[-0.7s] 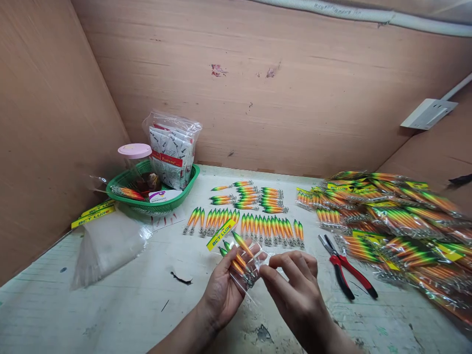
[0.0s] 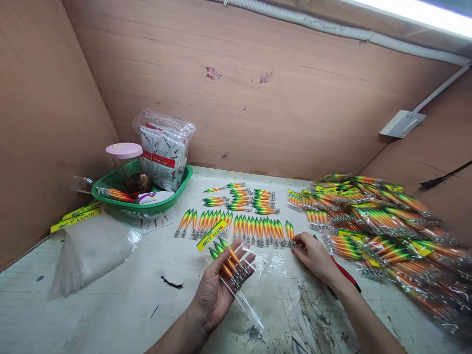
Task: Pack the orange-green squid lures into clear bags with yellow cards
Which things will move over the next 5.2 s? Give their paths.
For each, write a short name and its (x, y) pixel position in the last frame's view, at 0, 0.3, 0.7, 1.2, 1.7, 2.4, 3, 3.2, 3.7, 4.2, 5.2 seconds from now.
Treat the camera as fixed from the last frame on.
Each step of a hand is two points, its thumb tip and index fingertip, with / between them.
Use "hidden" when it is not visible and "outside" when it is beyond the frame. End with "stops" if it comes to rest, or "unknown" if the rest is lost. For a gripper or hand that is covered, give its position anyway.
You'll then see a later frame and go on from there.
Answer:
orange-green squid lure: (231, 253) (233, 253) (231, 253) (232, 255) (232, 255) (233, 258) (230, 254) (231, 254) (232, 259) (230, 258) (236, 264)
orange-green squid lure: (291, 231) (298, 231) (297, 237) (302, 240) (302, 243) (251, 263) (246, 266) (243, 265) (236, 252) (235, 251) (245, 258)
orange-green squid lure: (288, 230) (288, 230) (288, 230) (288, 230) (288, 230) (288, 230) (288, 230) (288, 230) (288, 230) (299, 238) (252, 256)
left hand: (230, 248)/(239, 242) (231, 250)/(240, 244) (230, 249)/(239, 243) (232, 249)/(239, 243) (232, 249)/(239, 244) (234, 251)/(240, 245) (230, 249)/(236, 243) (230, 249)/(236, 243) (233, 250)/(239, 244) (231, 249)/(239, 244) (239, 254)/(249, 251)
right hand: (295, 247)/(293, 245) (302, 248)/(297, 246) (308, 252)/(303, 250) (314, 251)/(308, 252) (307, 260)/(305, 259) (279, 287)/(267, 285) (267, 292)/(263, 285) (271, 287)/(263, 282) (289, 266)/(283, 258) (296, 249)/(297, 250) (273, 274)/(273, 274)

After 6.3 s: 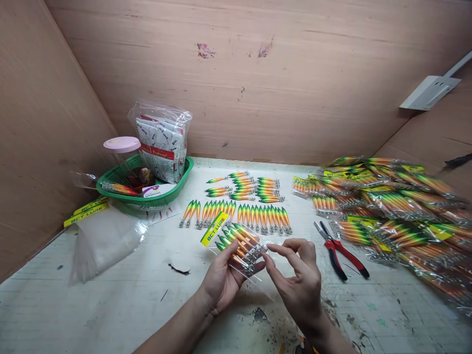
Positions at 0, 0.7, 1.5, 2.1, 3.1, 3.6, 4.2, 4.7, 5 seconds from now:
orange-green squid lure: (249, 236) (247, 233) (247, 236) (242, 241) (245, 238) (241, 241) (239, 239) (240, 239) (243, 240)
left hand: (238, 240)/(249, 235) (236, 238)/(247, 233) (239, 242)/(245, 233) (239, 243)/(243, 240) (241, 243)/(245, 237) (241, 245)/(245, 242) (240, 243)/(244, 240) (241, 243)/(242, 240) (243, 247)/(246, 246)
right hand: (271, 255)/(270, 247) (273, 252)/(271, 250) (269, 255)/(269, 249) (266, 260)/(263, 253) (270, 258)/(267, 251) (268, 262)/(267, 255) (265, 259)/(262, 250) (268, 257)/(262, 246) (269, 258)/(268, 259)

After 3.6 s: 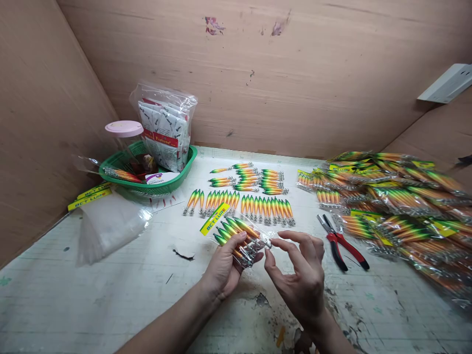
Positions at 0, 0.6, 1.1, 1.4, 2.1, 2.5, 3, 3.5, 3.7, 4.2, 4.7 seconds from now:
clear bag with yellow card: (236, 238) (235, 238) (235, 236) (238, 240) (243, 255) (244, 259) stops
left hand: (246, 234)/(250, 231) (246, 232)/(249, 230) (246, 232)/(247, 230) (248, 236)/(251, 235) (249, 286)/(245, 247) (248, 295)/(260, 263) (244, 302)/(232, 265) (241, 302)/(227, 276) (243, 300)/(227, 277) (243, 300)/(224, 276) (231, 302)/(225, 274)
right hand: (273, 251)/(273, 244) (271, 248)/(268, 239) (274, 246)/(269, 235) (275, 247)/(274, 248) (263, 270)/(264, 282) (265, 281)/(261, 288) (272, 298)/(266, 303) (242, 322)/(246, 328) (261, 315)/(267, 324) (244, 323)/(243, 325) (340, 256)/(333, 253)

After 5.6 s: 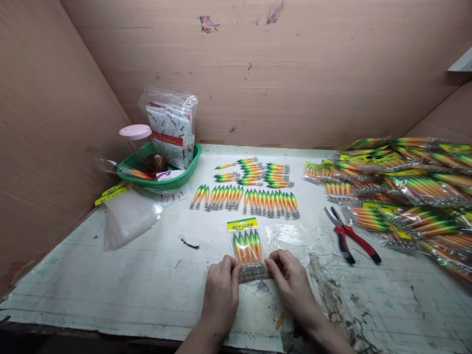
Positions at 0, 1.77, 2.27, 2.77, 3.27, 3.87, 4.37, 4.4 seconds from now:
clear bag with yellow card: (246, 249) (373, 166) hidden hidden hidden hidden hidden hidden
clear bag with yellow card: hidden (137, 205) (166, 207) (196, 210) (226, 212) (245, 217) stops
pair of orange-green squid lures: (292, 204) (292, 204) (292, 204) (296, 203) (289, 223) (252, 228) (257, 214) (257, 213)
right hand: (268, 260)/(270, 271) (365, 175)/(362, 175) (309, 223)/(310, 228) (297, 216)/(291, 212) (310, 258)/(296, 250) (269, 253)/(257, 248) (273, 238)/(261, 224) (275, 237)/(261, 222)

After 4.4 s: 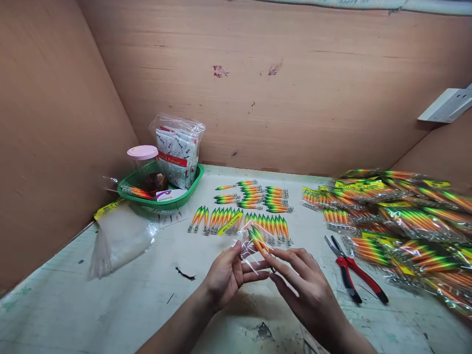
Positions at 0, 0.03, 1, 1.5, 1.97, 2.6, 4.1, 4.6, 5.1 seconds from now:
clear bag with yellow card: (245, 246) (245, 246) (241, 255) (231, 250) (235, 251) (239, 251) (245, 253) (242, 258) (240, 257)
pair of orange-green squid lures: (260, 244) (260, 243) (242, 256) (229, 248) (233, 251) (234, 254) (242, 260) (237, 261) (235, 261)
pair of orange-green squid lures: (284, 228) (284, 228) (284, 228) (284, 228) (283, 228) hidden (253, 249) (246, 252) (244, 252)
orange-green squid lure: hidden hidden hidden hidden hidden (274, 227) (274, 227) (274, 227) (290, 232)
left hand: (243, 241)/(257, 239) (244, 242)/(258, 241) (244, 248)/(260, 243) (228, 233)/(236, 227) (234, 235)/(242, 230) (236, 237)/(246, 233) (247, 247)/(259, 246) (243, 242)/(249, 238) (248, 248)/(249, 242)
right hand: (277, 272)/(264, 256) (279, 271)/(265, 254) (280, 258)/(278, 250) (288, 239)/(288, 236) (285, 241)/(283, 239) unknown

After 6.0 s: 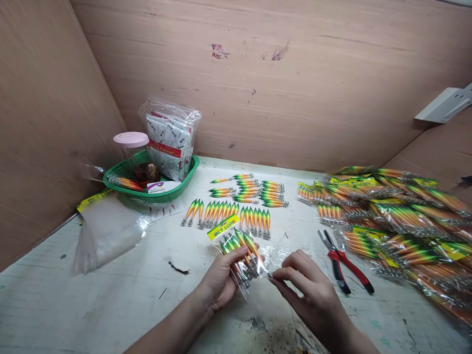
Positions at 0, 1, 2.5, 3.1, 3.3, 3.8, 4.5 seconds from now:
clear bag with yellow card: (240, 254) (249, 279) (248, 272) (247, 271) (249, 272) (245, 277) (244, 283)
left hand: (248, 249)/(254, 246) (254, 318)/(268, 278) (248, 318)/(245, 270) (238, 307)/(255, 272) (242, 310)/(250, 272) (242, 320)/(226, 294) (232, 321)/(215, 296)
right hand: (279, 274)/(277, 281) (276, 309)/(270, 312) (271, 302)/(262, 300) (261, 300)/(257, 299) (266, 302)/(263, 305) (242, 346)/(243, 346) outside

